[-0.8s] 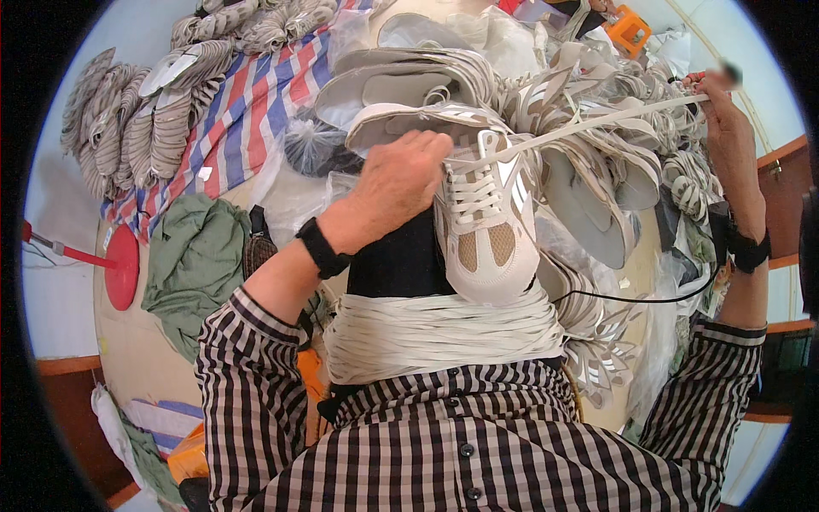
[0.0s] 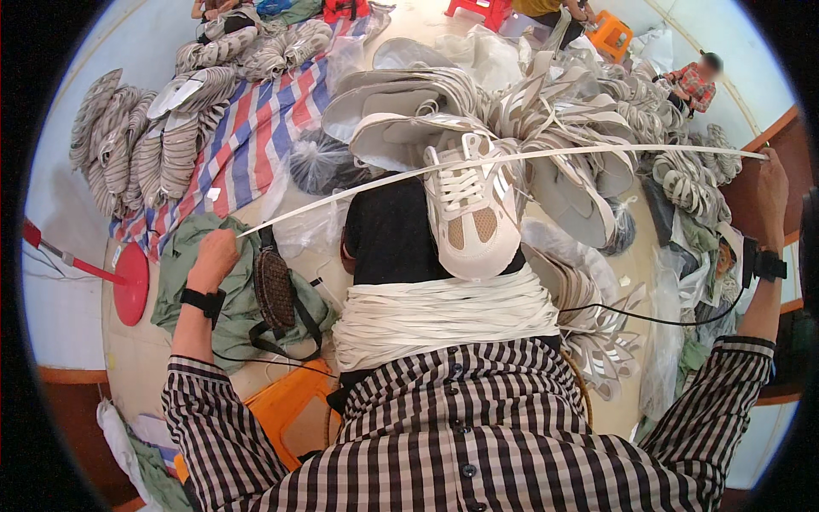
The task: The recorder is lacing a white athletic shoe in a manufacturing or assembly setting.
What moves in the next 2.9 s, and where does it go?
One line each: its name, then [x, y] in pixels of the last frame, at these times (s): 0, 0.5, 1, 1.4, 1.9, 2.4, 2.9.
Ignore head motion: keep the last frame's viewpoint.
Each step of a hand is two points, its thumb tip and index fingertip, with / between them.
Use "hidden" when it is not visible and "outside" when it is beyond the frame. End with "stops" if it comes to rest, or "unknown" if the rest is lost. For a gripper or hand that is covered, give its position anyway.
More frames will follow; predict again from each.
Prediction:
white and beige athletic shoe upper: [472, 207] [472, 207] [478, 220] [478, 221] [481, 226] stops
left hand: [227, 243]/[227, 246] [227, 251]/[227, 253] [237, 257]/[238, 257] [317, 215]/[326, 204] [421, 173]/[425, 170] [427, 174]/[430, 170] [427, 183]/[429, 167]
right hand: [755, 161]/[756, 148] [563, 202]/[558, 190] [487, 155]/[493, 153] [486, 151]/[486, 147] [480, 162]/[487, 159] stops

